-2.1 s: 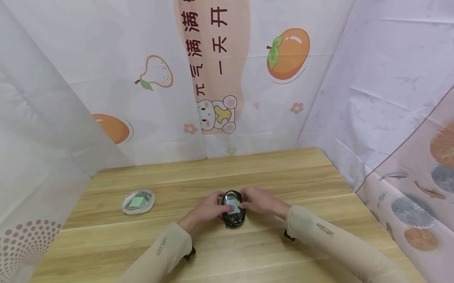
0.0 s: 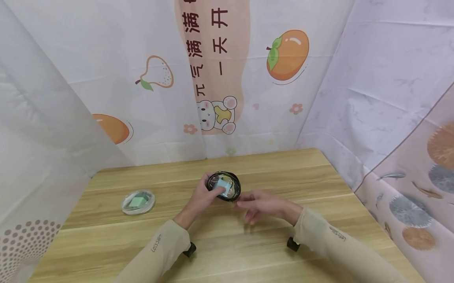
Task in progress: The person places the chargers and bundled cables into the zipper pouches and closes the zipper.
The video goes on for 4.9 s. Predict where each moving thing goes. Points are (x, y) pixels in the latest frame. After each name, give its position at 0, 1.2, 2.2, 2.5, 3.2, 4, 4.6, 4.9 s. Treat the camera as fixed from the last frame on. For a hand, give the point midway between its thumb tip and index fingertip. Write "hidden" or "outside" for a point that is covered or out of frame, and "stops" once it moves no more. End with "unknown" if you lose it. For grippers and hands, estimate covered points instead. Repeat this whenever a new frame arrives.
black-rimmed clear zipper pouch with blue charger: (224, 186) (224, 188) (224, 188) (225, 190) (228, 203) (225, 188) (226, 192) (228, 205)
left hand: (220, 184) (219, 186) (224, 185) (225, 185) (230, 203) (232, 195) (230, 200) (230, 213)
right hand: (234, 207) (233, 209) (235, 210) (238, 209) (243, 201) (243, 191) (244, 193) (242, 200)

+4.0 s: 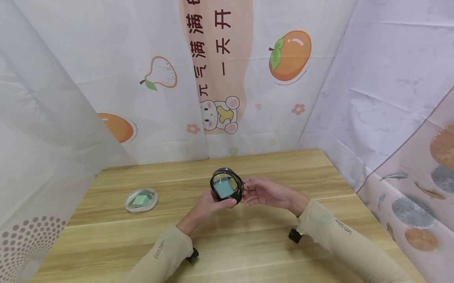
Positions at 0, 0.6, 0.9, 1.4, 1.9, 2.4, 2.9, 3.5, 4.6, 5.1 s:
black-rimmed clear zipper pouch with blue charger: (227, 186) (228, 191) (230, 203) (227, 187) (227, 191) (228, 198) (226, 191) (227, 196) (226, 197) (225, 194)
left hand: (233, 194) (232, 199) (232, 212) (223, 187) (226, 189) (228, 195) (227, 187) (230, 193) (228, 193) (225, 190)
right hand: (245, 190) (246, 192) (243, 198) (247, 192) (243, 200) (248, 195) (246, 200) (246, 201) (241, 201) (236, 197)

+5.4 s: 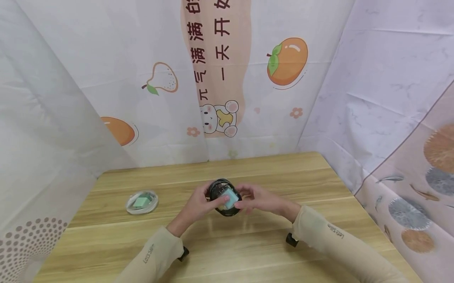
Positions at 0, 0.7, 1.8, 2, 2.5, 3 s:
black-rimmed clear zipper pouch with blue charger: (225, 197) (225, 205) (229, 212) (228, 205) (203, 183) (173, 179)
left hand: (225, 194) (224, 200) (231, 213) (229, 207) (203, 183) (171, 179)
right hand: (232, 201) (232, 208) (232, 207) (233, 199) (239, 195) (246, 194)

